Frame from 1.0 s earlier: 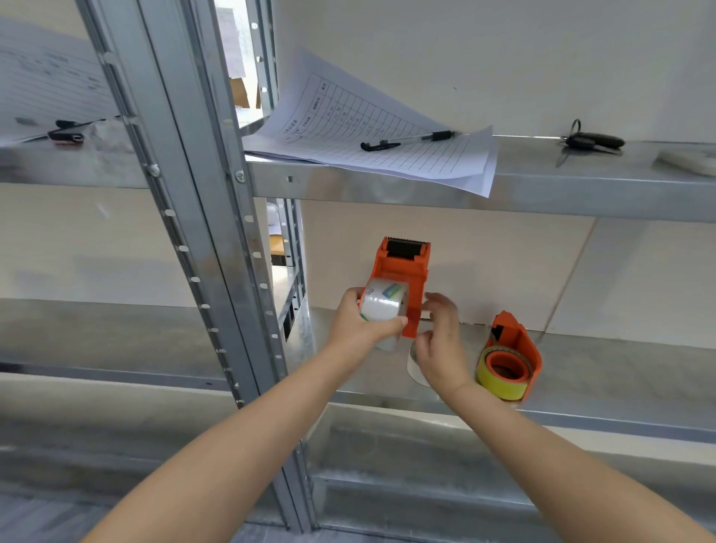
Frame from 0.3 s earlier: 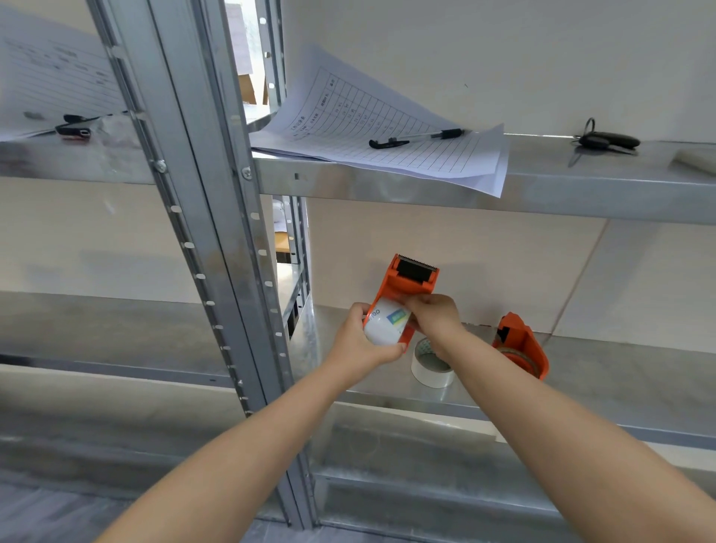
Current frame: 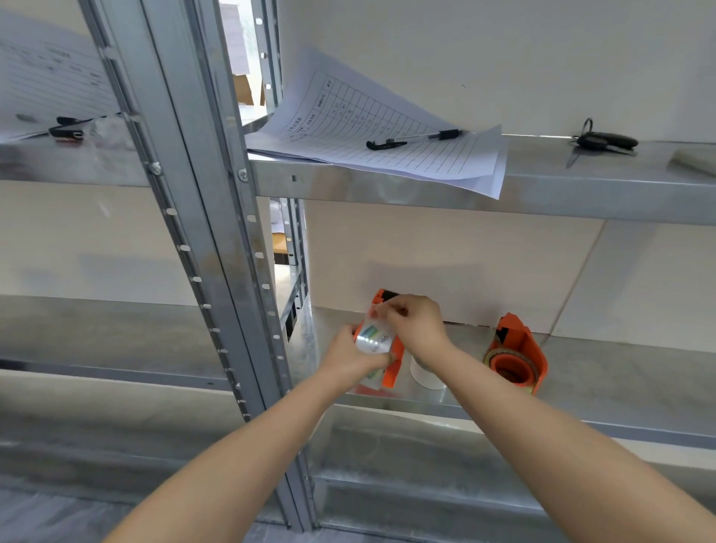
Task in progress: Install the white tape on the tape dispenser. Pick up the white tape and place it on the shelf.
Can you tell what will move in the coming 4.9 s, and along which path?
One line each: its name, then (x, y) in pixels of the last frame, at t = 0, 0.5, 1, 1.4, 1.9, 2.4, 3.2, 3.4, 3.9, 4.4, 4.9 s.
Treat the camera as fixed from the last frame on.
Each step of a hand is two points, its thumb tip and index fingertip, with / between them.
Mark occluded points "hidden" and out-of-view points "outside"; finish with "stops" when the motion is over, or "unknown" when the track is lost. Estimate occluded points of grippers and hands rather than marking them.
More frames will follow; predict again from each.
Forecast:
orange tape dispenser with clear white tape: (380, 339) (390, 333) (390, 342) (395, 338) (384, 327) (374, 348) (374, 352) (376, 349) (367, 350) stops
thin white tape roll: (426, 374) (426, 374) (426, 374) (426, 374) (426, 374) (426, 374) (426, 374) (426, 374) (426, 374) (439, 361) (535, 341)
left hand: (394, 360)/(372, 332) (403, 364)/(371, 330) (395, 384)/(371, 345) (386, 373)/(367, 336) (366, 334)/(358, 318) (360, 337)/(371, 353) (351, 343)/(344, 356) (358, 340)/(340, 328) (447, 376)/(427, 330) (449, 370)/(420, 337) (554, 368)/(517, 316)
right hand: (381, 309)/(374, 316) (406, 278)/(398, 284) (418, 257)/(409, 264) (399, 314)/(397, 320) (403, 317)/(380, 324) (386, 342)/(385, 341) (385, 359)/(389, 340) (387, 357)/(385, 342) (446, 371)/(467, 346) (436, 380)/(446, 357) (519, 357)/(542, 330)

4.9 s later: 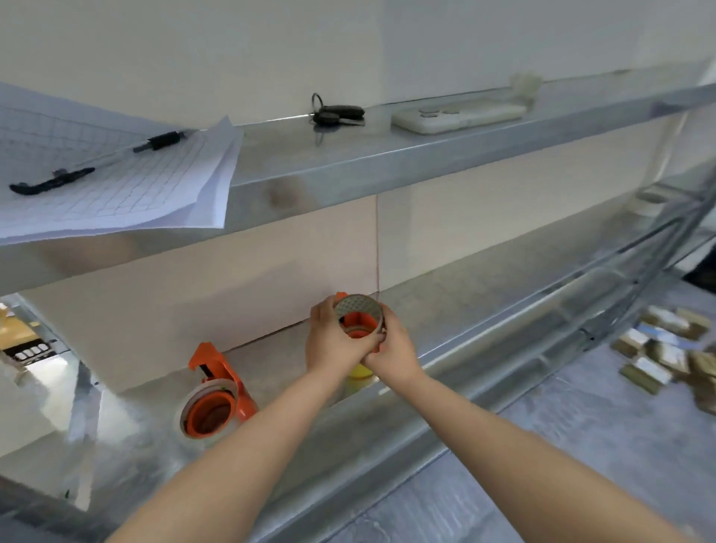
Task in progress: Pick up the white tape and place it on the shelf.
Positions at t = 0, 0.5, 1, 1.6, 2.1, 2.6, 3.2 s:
thin white tape roll: (359, 319) (548, 302) (690, 274) (698, 227) (692, 199) (673, 184) (652, 202)
left hand: (383, 334)/(339, 300) (584, 321)/(538, 284) outside/(688, 259) outside/(695, 214) (710, 202)/(696, 190) (692, 181)/(676, 174) (669, 197)/(642, 187)
right hand: (352, 343)/(361, 306) (558, 323)/(566, 293) (702, 291)/(713, 263) (709, 236)/outside (703, 204)/(707, 191) (688, 184)/(686, 174) (670, 202)/(666, 187)

